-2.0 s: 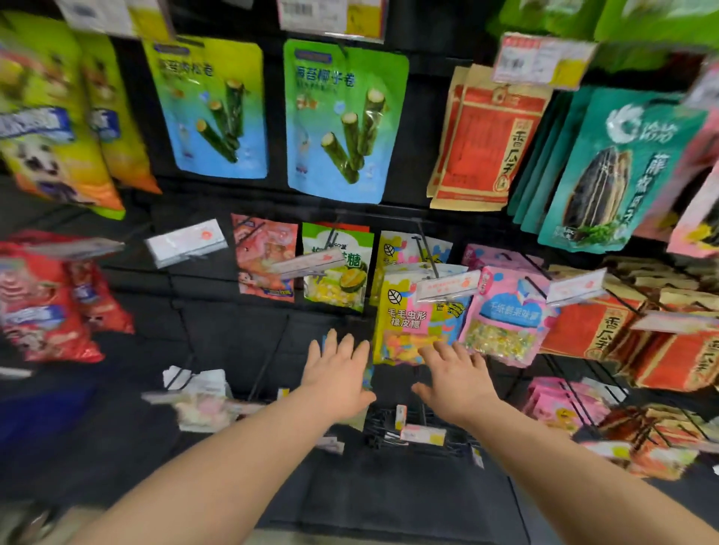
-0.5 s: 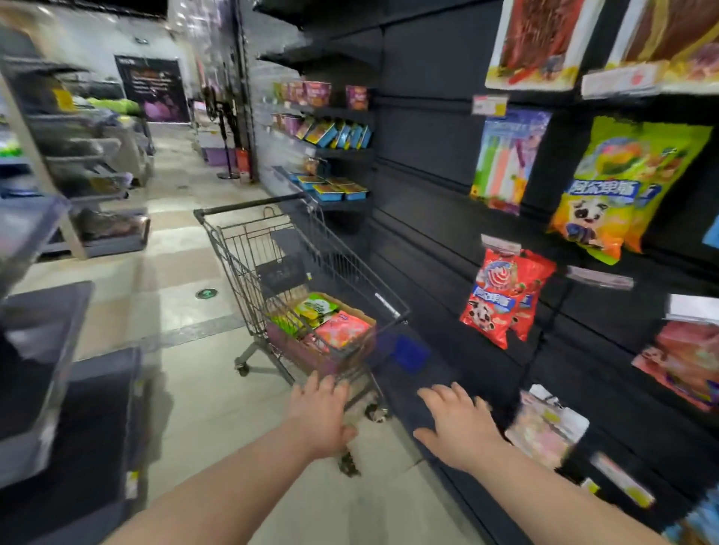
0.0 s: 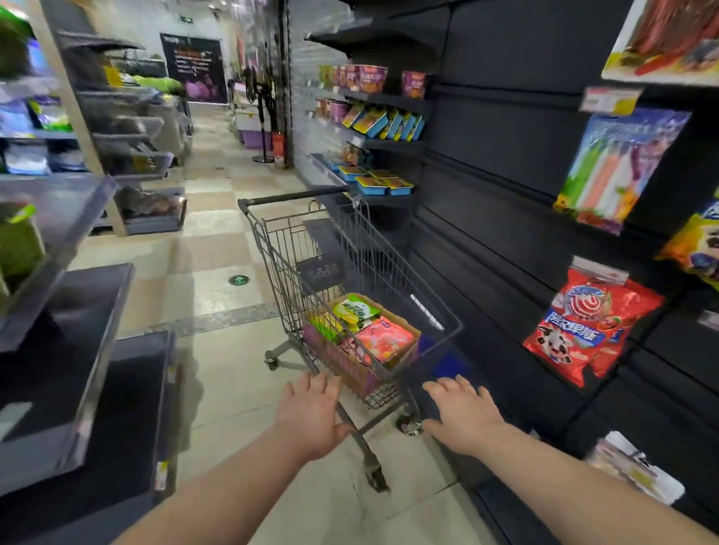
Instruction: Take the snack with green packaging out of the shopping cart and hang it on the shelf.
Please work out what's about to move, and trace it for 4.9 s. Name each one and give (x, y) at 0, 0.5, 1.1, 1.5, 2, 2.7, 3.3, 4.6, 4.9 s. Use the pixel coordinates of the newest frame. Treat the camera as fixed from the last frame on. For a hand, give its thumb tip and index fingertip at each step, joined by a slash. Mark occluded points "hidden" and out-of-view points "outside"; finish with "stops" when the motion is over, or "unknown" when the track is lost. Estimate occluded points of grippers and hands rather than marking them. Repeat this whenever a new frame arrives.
green durian candy bag: (349, 312) (349, 312) (349, 312) (349, 312) (349, 312) (344, 313) (381, 334) (382, 312) (394, 296)
green durian candy bag: hidden hidden hidden hidden hidden hidden (343, 324) (351, 300) (359, 287)
left hand: (352, 418)/(338, 369) (345, 332)/(333, 302) (362, 296)/(355, 277) (356, 286)/(353, 273) (336, 299)/(333, 294) (329, 313)/(330, 309) (340, 323)/(335, 315) (343, 300)/(344, 298) (354, 283)/(353, 285)
right hand: (424, 416)/(423, 377) (389, 335)/(390, 316) (402, 300)/(403, 290) (388, 289)/(394, 285) (360, 312)/(367, 312) (343, 319)/(346, 325) (389, 342)/(389, 347) (387, 321)/(389, 322) (400, 305)/(399, 305)

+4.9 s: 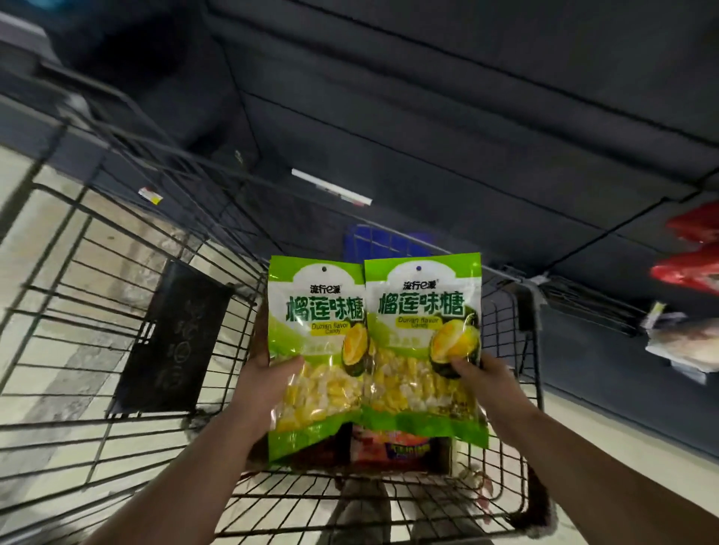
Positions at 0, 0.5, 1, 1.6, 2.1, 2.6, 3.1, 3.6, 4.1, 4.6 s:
green durian candy bag: (425, 346) (609, 389) outside hidden hidden hidden hidden hidden outside outside
green durian candy bag: (318, 353) (432, 334) (709, 524) outside outside outside outside outside outside outside
left hand: (305, 361)/(297, 353) (412, 335)/(414, 324) (678, 510)/(681, 499) outside outside outside outside outside outside outside
right hand: (451, 358)/(446, 355) (629, 400)/(614, 395) outside unknown

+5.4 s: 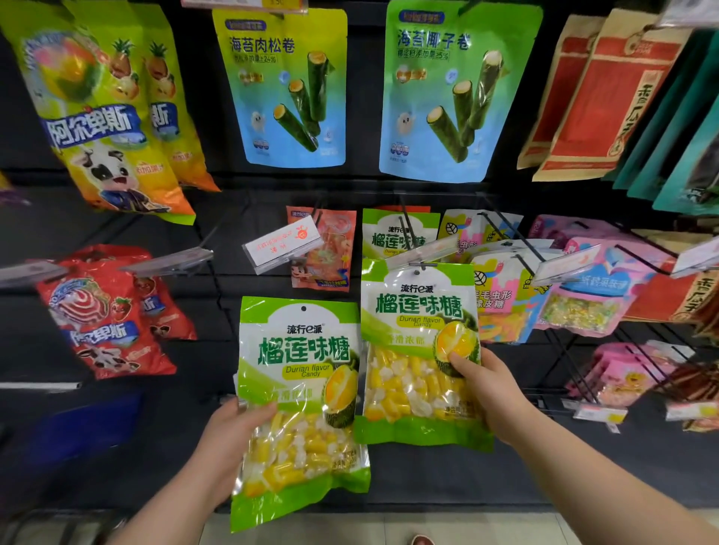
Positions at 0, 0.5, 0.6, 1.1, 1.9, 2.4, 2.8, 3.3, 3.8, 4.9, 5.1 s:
green durian candy bag: (420, 353) (413, 323) (410, 315) (411, 285) (397, 263) (397, 263) (397, 263) (397, 263) hidden hidden hidden
green durian candy bag: (300, 405) (305, 399) (312, 394) (357, 374) (412, 355) (414, 347) (412, 338) (408, 296) (399, 281) stops
left hand: (279, 407)/(277, 398) (282, 405)/(282, 397) (296, 403)/(290, 394) (338, 402)/(332, 383) (385, 373)/(387, 361) (387, 360)/(389, 350) (387, 348)/(386, 336) (386, 306)/(374, 298) (382, 291)/(365, 285) (383, 364)/(368, 313) (368, 382)/(351, 326)
right hand: (449, 353)/(449, 348) (437, 326)/(445, 313) (431, 320)/(442, 309) (427, 317)/(437, 308) (440, 364)/(442, 360) (446, 358)/(446, 348) (442, 346)/(443, 336) (428, 304)/(437, 307) (424, 288)/(435, 288) (424, 369)/(424, 328) (415, 389)/(413, 343)

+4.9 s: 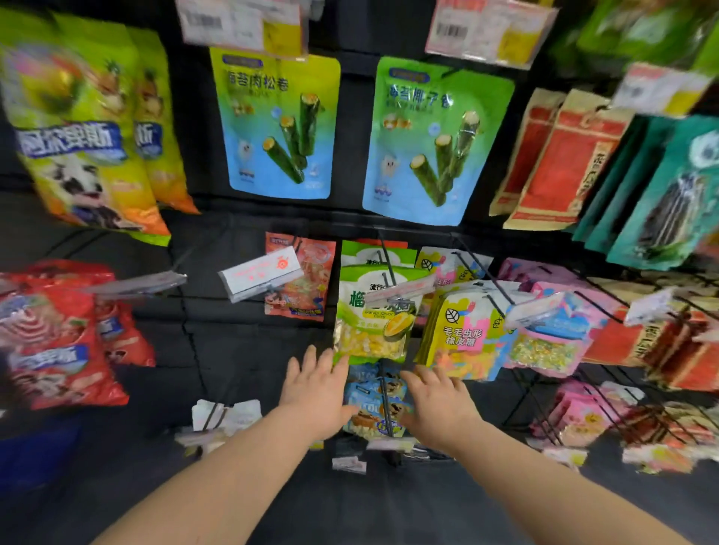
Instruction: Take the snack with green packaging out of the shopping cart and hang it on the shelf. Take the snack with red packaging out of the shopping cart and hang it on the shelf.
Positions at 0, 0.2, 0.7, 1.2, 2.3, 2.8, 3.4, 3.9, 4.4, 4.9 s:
left hand: (357, 400)/(344, 346) (341, 420)/(326, 359) outside/(266, 498) outside unknown
right hand: (398, 406)/(399, 363) (389, 428)/(388, 379) outside/(353, 470) outside outside outside outside outside outside outside

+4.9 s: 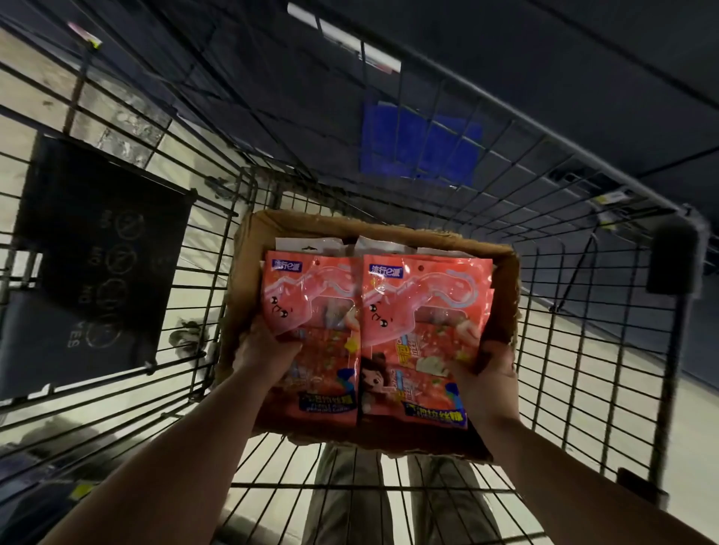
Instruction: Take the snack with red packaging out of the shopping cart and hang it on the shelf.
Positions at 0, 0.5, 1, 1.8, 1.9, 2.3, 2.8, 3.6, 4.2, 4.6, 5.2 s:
red bubble candy bag: (421, 340) (424, 338) (522, 349) outside hidden hidden hidden hidden hidden hidden outside
red bubble candy bag: (312, 337) (317, 338) (333, 334) outside outside hidden hidden outside outside outside outside
left hand: (303, 342)/(265, 319) (314, 347)/(303, 339) (329, 334)/(313, 326) outside outside unknown
right hand: (451, 359)/(474, 344) (451, 350)/(447, 351) (571, 352)/(554, 365) outside outside unknown

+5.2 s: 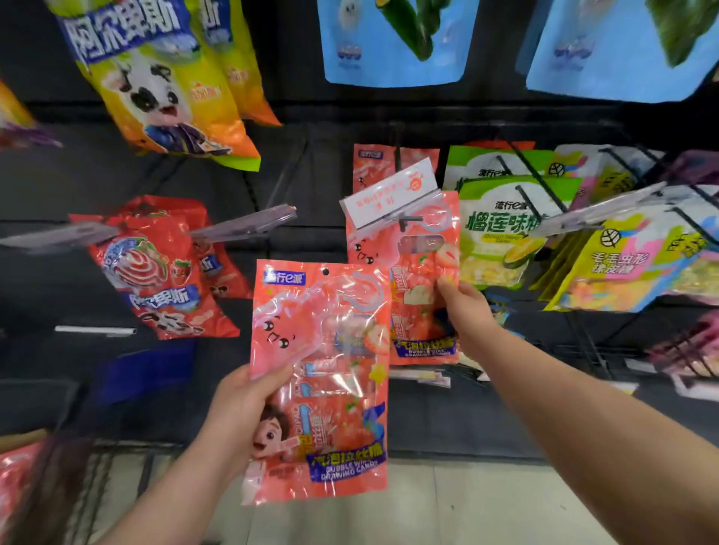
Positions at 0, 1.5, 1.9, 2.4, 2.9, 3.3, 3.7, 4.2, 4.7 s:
red bubble candy bag: (410, 279) (395, 199) (395, 199) (395, 199) hidden hidden hidden hidden hidden
red bubble candy bag: (320, 380) (399, 326) (398, 302) (398, 266) (401, 252) (401, 252) (401, 252) hidden hidden
left hand: (295, 369)/(296, 367) (368, 321)/(371, 319) (370, 297)/(367, 297) (373, 264)/(365, 266) (358, 300)/(325, 268) (295, 361)/(265, 307) (122, 497)/(66, 436) outside outside
right hand: (438, 276)/(430, 281) (441, 325)/(435, 320) (435, 299)/(432, 300) (429, 267)/(432, 270) (411, 299)/(425, 267) (338, 341)/(339, 296) (205, 438)/(200, 382) outside outside

